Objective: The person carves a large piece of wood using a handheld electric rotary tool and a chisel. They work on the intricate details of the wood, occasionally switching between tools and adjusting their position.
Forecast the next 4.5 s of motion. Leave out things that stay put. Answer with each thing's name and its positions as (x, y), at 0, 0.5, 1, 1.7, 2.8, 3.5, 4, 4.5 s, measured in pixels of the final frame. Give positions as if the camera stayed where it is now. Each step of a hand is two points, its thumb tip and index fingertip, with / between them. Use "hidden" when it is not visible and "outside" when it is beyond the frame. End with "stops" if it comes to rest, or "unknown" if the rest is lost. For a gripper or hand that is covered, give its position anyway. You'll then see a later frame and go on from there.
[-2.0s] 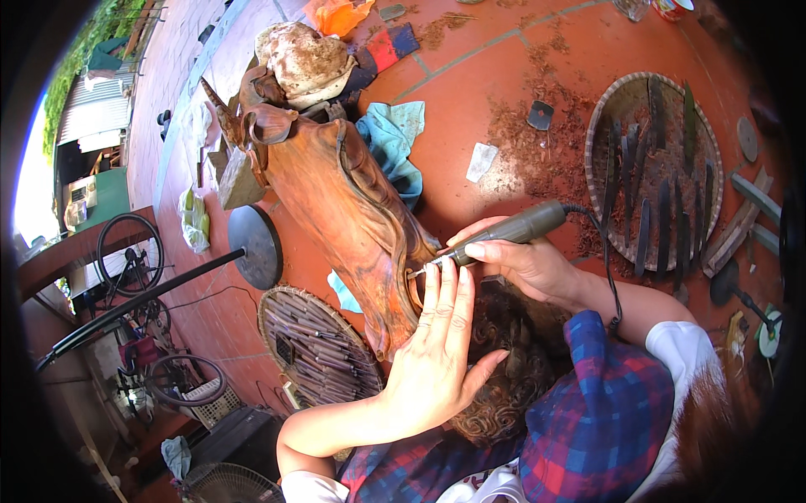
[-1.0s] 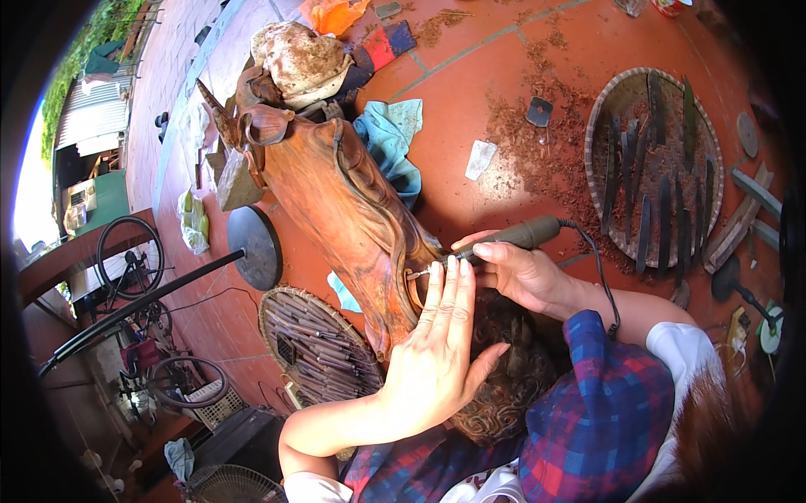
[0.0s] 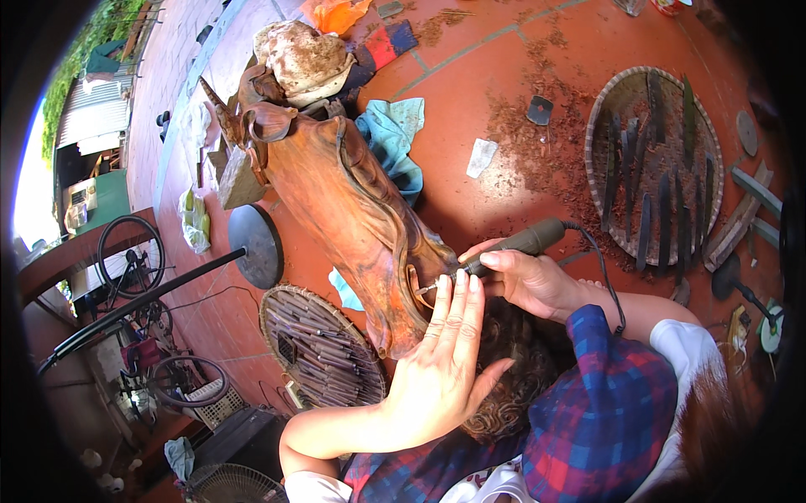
dark green corded rotary tool: (513, 248) (509, 234) (510, 240) (513, 241) (517, 248) (522, 268) (531, 304) (522, 310)
left hand: (501, 365)/(474, 285) (498, 340)/(464, 257) (498, 343)/(467, 262) (499, 343)/(469, 260) (498, 374)/(470, 288) (494, 389)/(464, 309) (490, 395)/(468, 340) (490, 387)/(465, 328)
right hand: (490, 255)/(467, 255) (487, 240)/(461, 237) (488, 247)/(463, 244) (492, 246)/(467, 241) (483, 263)/(466, 252) (476, 292)/(463, 273) (482, 329)/(470, 302) (473, 323)/(457, 293)

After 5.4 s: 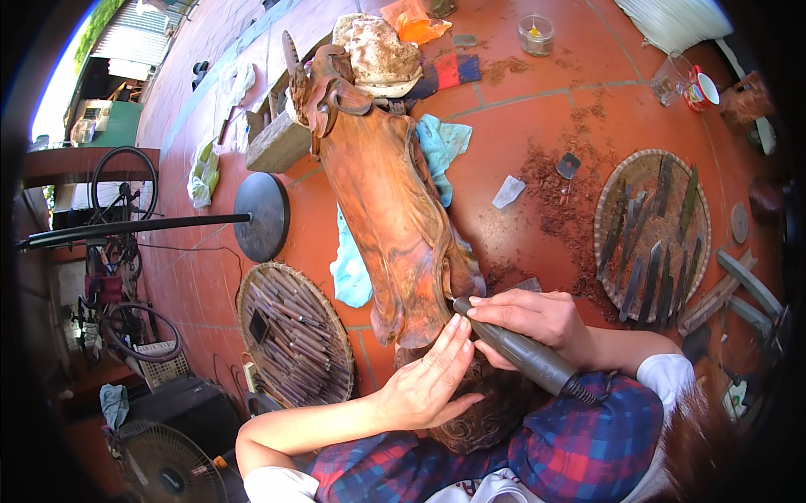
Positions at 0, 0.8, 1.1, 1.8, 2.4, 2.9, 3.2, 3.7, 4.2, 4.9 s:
dark green corded rotary tool: (516, 348) (539, 293) (542, 270) (538, 249) (534, 244) (531, 230) (544, 226) (534, 252) (530, 241) (528, 258)
left hand: (472, 396)/(470, 339) (482, 389)/(480, 310) (491, 372)/(490, 289) (498, 355)/(499, 277) (500, 345)/(498, 267) (503, 339)/(501, 262) (508, 350)/(512, 271) (505, 352)/(510, 275) (504, 337)/(502, 262) (502, 340)/(502, 271)
right hand: (487, 352)/(479, 310) (502, 307)/(492, 285) (506, 280)/(491, 263) (506, 257)/(488, 251) (506, 249)/(486, 247) (503, 238)/(484, 239) (513, 234)/(491, 235) (512, 254)/(488, 255) (508, 245)/(485, 244) (510, 255)/(488, 256)

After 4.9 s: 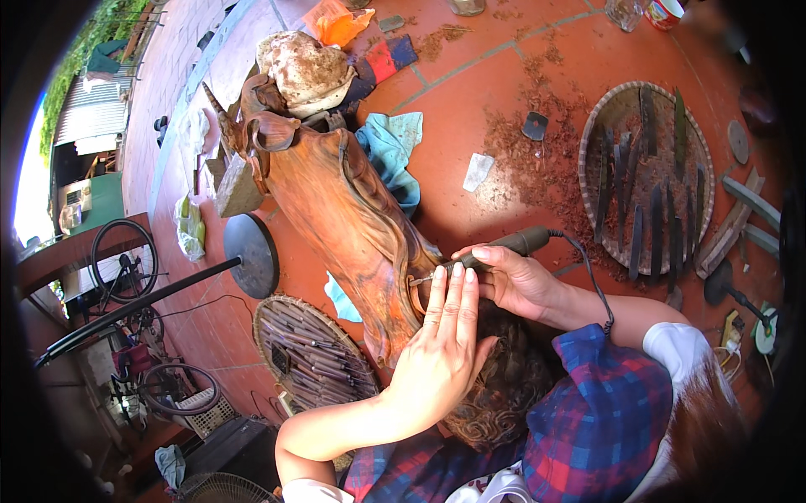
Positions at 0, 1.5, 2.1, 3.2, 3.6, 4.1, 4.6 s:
dark green corded rotary tool: (501, 249) (510, 261) (507, 244) (505, 241) (508, 248) (511, 253) (521, 236)
left hand: (492, 342)/(469, 276) (497, 366)/(480, 300) (493, 348)/(470, 282) unknown
right hand: (483, 249)/(460, 254) (492, 264)/(467, 268) (486, 252)/(463, 252) (477, 249)/(459, 252) (482, 254)/(462, 256) stops

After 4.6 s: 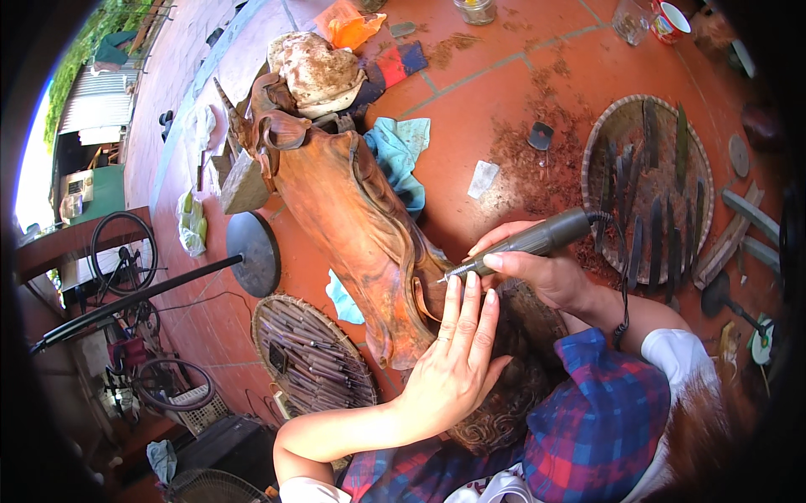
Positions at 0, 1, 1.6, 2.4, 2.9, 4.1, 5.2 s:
dark green corded rotary tool: (526, 243) (502, 362) (488, 404) (486, 379) (538, 372) (531, 196) (549, 215)
small square metal scraper blade: (540, 136) (540, 136) (540, 136) (540, 136) (540, 136) (540, 136) (439, 274)
left hand: (501, 362)/(493, 294) (445, 340)/(468, 340) (432, 365)/(448, 375) (506, 357)/(501, 343) (547, 353)/(542, 343) (468, 405)/(480, 381) (408, 346)/(415, 331)
right hand: (493, 260)/(473, 252) (490, 356)/(477, 346) (570, 369)/(572, 364) (674, 408)/(690, 408) (659, 365)/(669, 360) (520, 207)/(541, 186) (448, 285)/(451, 289)

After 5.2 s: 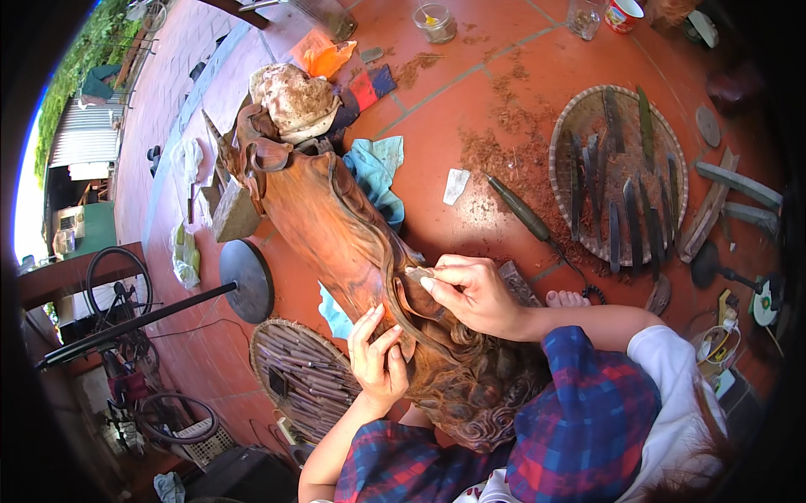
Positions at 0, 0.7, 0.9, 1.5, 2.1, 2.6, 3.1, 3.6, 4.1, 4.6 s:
small square metal scraper blade: (419, 275) (421, 295) (416, 287) (418, 300) (416, 288) (408, 285) (412, 308) (423, 311) (452, 296) (461, 320)
right hand: (428, 284)/(432, 288) (425, 295)/(439, 307) (421, 293)/(435, 303) (423, 303)/(434, 311) (425, 291)/(433, 305) (418, 289)/(428, 306) (427, 306)/(442, 314) (439, 333)/(421, 317) (468, 321)/(452, 310) (487, 330)/(461, 319)

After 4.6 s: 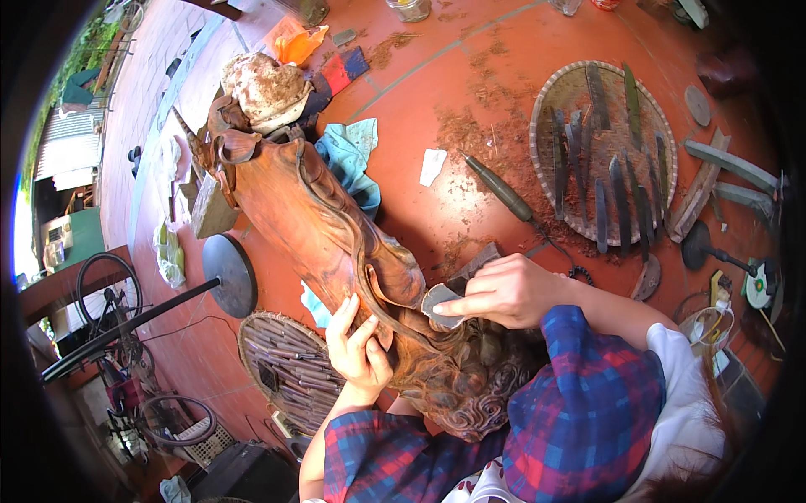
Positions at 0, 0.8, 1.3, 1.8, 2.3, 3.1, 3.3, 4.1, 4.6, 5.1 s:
small square metal scraper blade: (442, 304) (460, 247) (462, 244) (458, 240) (422, 178) stops
left hand: (373, 334)/(376, 320) (373, 333)/(374, 317) (371, 336)/(370, 317) (370, 336)/(371, 318) (371, 335)/(372, 319) (385, 385)/(390, 385) (374, 364)/(379, 363) (397, 357)/(398, 357) (405, 358)/(405, 359) (398, 363)/(400, 363)
right hand: (468, 315)/(440, 305) (468, 262)/(469, 254) (463, 247)/(465, 241) (472, 235)/(463, 227) (470, 240)/(462, 207) (542, 286)/(548, 289) (543, 281)/(547, 286) (547, 268)/(545, 278) (559, 295)/(552, 288) (532, 292)/(529, 294)

